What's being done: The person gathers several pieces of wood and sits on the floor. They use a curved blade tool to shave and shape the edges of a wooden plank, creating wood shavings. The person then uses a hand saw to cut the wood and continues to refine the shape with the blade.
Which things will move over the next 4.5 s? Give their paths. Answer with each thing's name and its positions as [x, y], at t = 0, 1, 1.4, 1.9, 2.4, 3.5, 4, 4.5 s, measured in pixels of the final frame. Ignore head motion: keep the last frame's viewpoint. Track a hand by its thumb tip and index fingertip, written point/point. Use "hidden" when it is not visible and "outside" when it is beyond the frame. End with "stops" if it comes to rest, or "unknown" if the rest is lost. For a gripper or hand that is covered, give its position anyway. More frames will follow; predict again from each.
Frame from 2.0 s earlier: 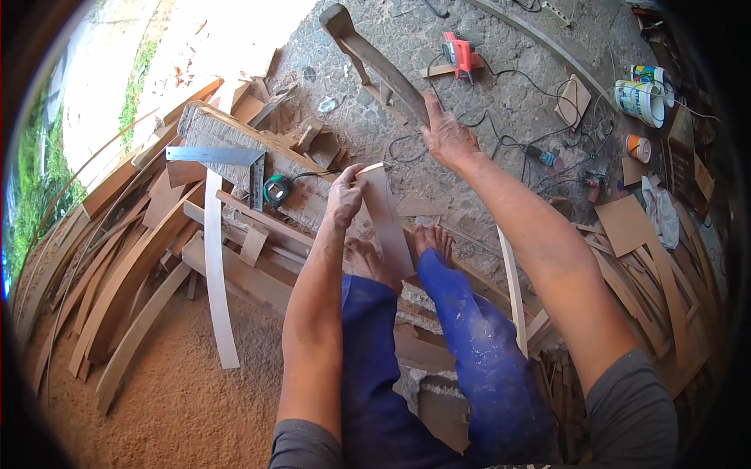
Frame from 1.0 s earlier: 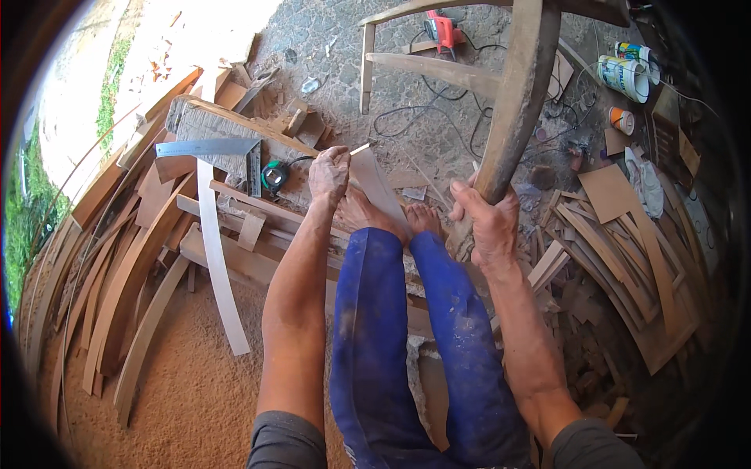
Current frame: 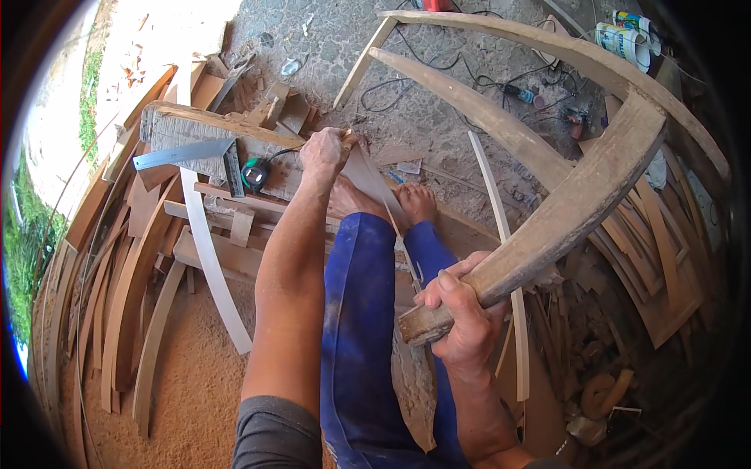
wooden frame bow saw: [505, 131] [499, 136] [504, 143] [502, 145] [484, 130] [481, 133] [498, 149] [536, 187]
short pale wooden plank: [373, 181] [369, 179] [371, 180] [372, 181] [370, 178] [353, 182] stops
left hand: [356, 140]/[345, 134] [356, 141]/[349, 136] [356, 139]/[350, 135] [356, 142]/[350, 135] [355, 141]/[349, 135] [401, 301]/[389, 239] [411, 329]/[398, 271] [429, 390]/[418, 325]
right hand: [446, 280]/[455, 265] [439, 301]/[457, 284] [441, 307]/[462, 289] [440, 314]/[459, 294] [430, 288]/[448, 274] [418, 241]/[434, 233] [437, 275]/[452, 265] [469, 348]/[484, 337]

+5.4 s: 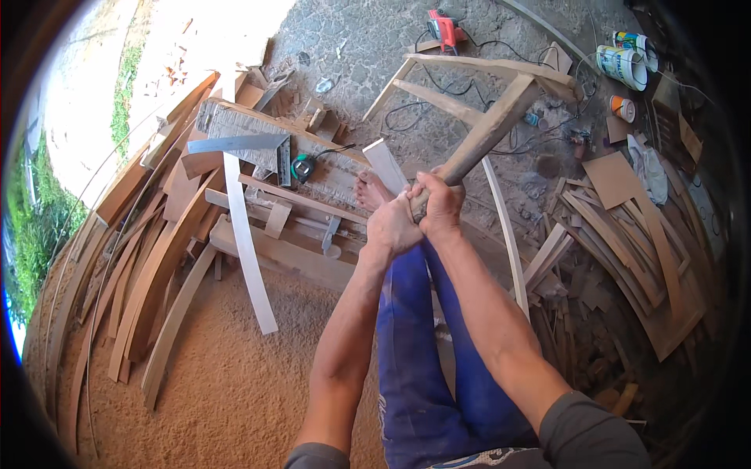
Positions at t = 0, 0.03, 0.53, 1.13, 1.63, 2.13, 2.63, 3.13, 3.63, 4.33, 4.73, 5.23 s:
wooden frame bow saw: [460, 111] [459, 109] [474, 124] [501, 149] [512, 158] [469, 123] [425, 96] [450, 115] [505, 158] [484, 141] [499, 154] [444, 111]
left hand: [427, 223]/[410, 196] [427, 226]/[411, 198] [439, 270]/[420, 223] [461, 312]/[439, 258] [476, 349]/[455, 292] [450, 272]/[428, 231] [428, 209]/[407, 181] [441, 241]/[415, 203] [473, 340]/[452, 285] [464, 293]/[438, 245] [470, 326]/[450, 275] [441, 239]/[419, 206]
right hand: [424, 180]/[433, 182] [424, 180]/[434, 182] [441, 217]/[449, 218] [467, 262]/[472, 260] [481, 298]/[483, 303] [440, 223]/[448, 222] [408, 170]/[419, 168] [428, 198]/[438, 204] [481, 292]/[487, 291] [460, 247]/[466, 250] [480, 281]/[487, 277] [429, 197]/[439, 193]

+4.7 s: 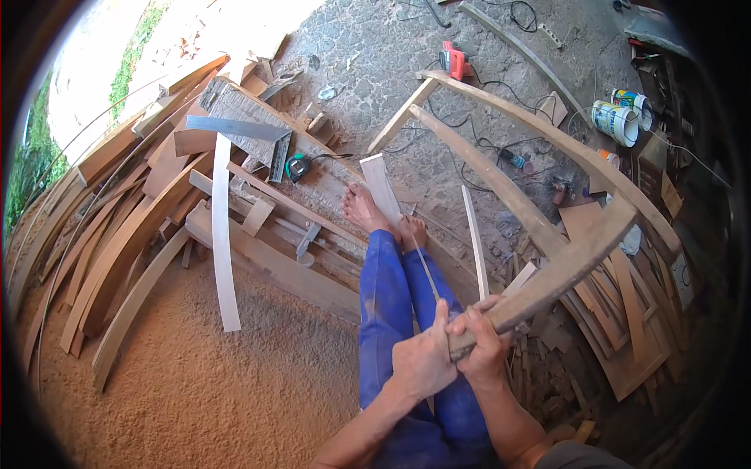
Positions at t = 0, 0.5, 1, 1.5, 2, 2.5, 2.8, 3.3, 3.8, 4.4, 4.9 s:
wooden frame bow saw: [499, 184] [451, 137] [435, 126] [468, 155] [501, 193] [498, 181] [442, 139] [497, 185] [509, 199] [500, 192] [444, 141]
left hand: [447, 345]/[434, 293] [427, 259]/[409, 224] [423, 236]/[409, 208] [443, 294]/[421, 251] [466, 368]/[448, 315] [461, 344]/[439, 292] [435, 265]/[411, 231] [463, 350]/[442, 302] [462, 370]/[446, 319] [456, 359]/[442, 308] [433, 261]/[414, 229]
right hand: [467, 300]/[472, 297] [424, 216]/[433, 213] [414, 197]/[423, 200] [443, 249]/[454, 249] [481, 330]/[490, 320] [469, 296]/[478, 289] [425, 222]/[435, 225] [473, 313]/[483, 307] [483, 331]/[488, 326] [474, 316]/[480, 311] [425, 220]/[434, 218]

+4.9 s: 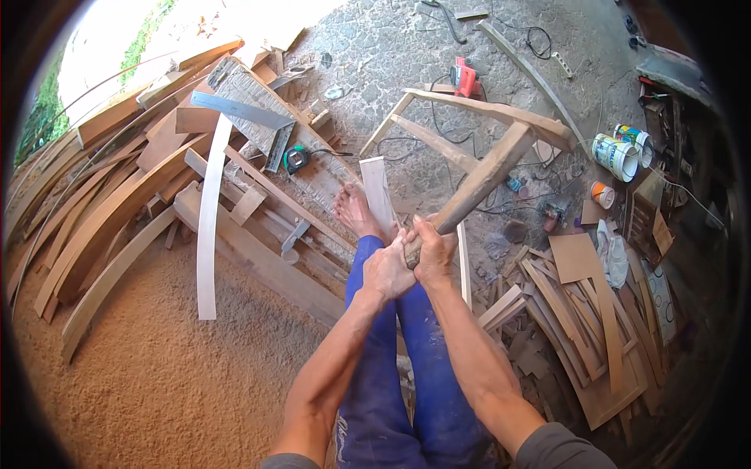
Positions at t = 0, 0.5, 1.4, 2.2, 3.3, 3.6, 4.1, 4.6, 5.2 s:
wooden frame bow saw: [448, 150] [440, 145] [497, 205] [498, 210] [498, 211] [455, 171] [498, 226] [497, 211] [485, 201]
left hand: [422, 271]/[407, 236] [418, 258]/[403, 226] [448, 372]/[431, 320] [442, 374]/[430, 322] [444, 370]/[428, 317] [425, 293]/[407, 252] [443, 391]/[430, 337] [444, 374]/[428, 322] [437, 348]/[420, 299]
right hand: [420, 227]/[430, 226] [414, 215]/[421, 217] [465, 332]/[473, 329] [464, 330]/[470, 327] [461, 329]/[469, 323] [426, 250]/[433, 253] [464, 354]/[467, 352] [463, 334]/[467, 333] [449, 305]/[457, 302]

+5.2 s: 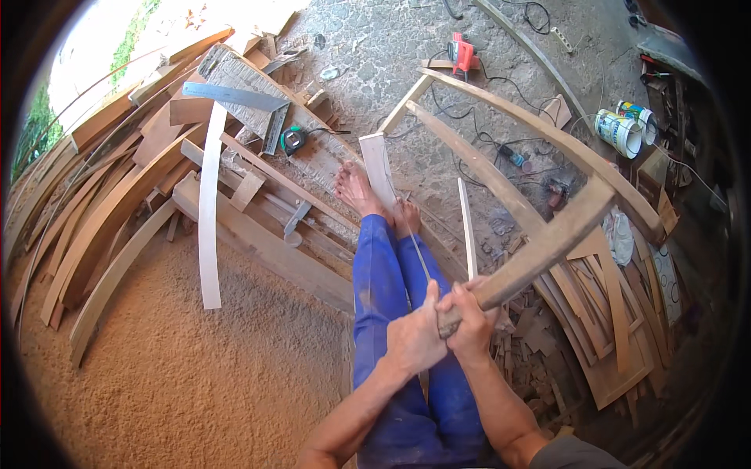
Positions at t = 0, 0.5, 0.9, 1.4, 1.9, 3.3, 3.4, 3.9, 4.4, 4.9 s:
wooden frame bow saw: [488, 174] [438, 129] [487, 180] [509, 207] [465, 151] [433, 123] [440, 128] [424, 117] [529, 100] [433, 72]
short pale wooden plank: [379, 172] [379, 172] [379, 172] [379, 172] [379, 172] [379, 172] [379, 172] [379, 172] [379, 172] [374, 189]
left hand: [444, 326]/[425, 276] [423, 244]/[407, 212] [443, 332]/[427, 284] [455, 383]/[443, 328] [438, 287]/[415, 245] [419, 221]/[404, 197] [423, 235]/[408, 207] [424, 228]/[405, 199] [381, 214]/[378, 173] [383, 181]/[380, 176]
right hand: [455, 281]/[464, 278] [414, 201]/[423, 201] [457, 290]/[464, 289] [481, 344]/[484, 339] [435, 241]/[445, 239] [407, 171]/[420, 167] [413, 183]/[425, 178] [404, 182]/[416, 174] [489, 151]/[500, 152] [458, 157]/[464, 142]

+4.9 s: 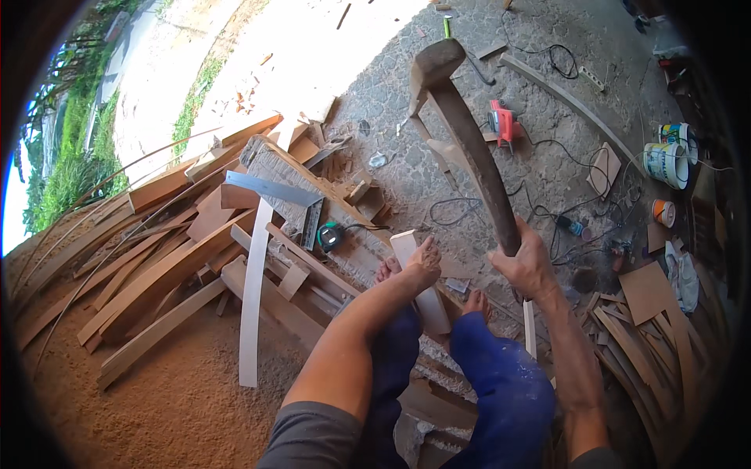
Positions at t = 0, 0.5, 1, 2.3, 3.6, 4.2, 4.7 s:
wooden frame bow saw: [455, 152] [347, 112] [463, 115] [485, 34] outside outside outside
short pale wooden plank: [421, 284] [433, 265] [396, 217] [404, 231] [394, 140] [420, 127] [462, 184]
left hand: [430, 276]/[427, 270] [403, 273]/[396, 266] [395, 257]/[376, 231] [399, 267]/[379, 246] [424, 146]/[400, 146] [452, 141]/[426, 159] [498, 185]/[485, 215]
right hand: [494, 250]/[501, 230] [388, 156]/[388, 137] [517, 200]/[521, 166] [568, 88]/[566, 54] outside outside outside

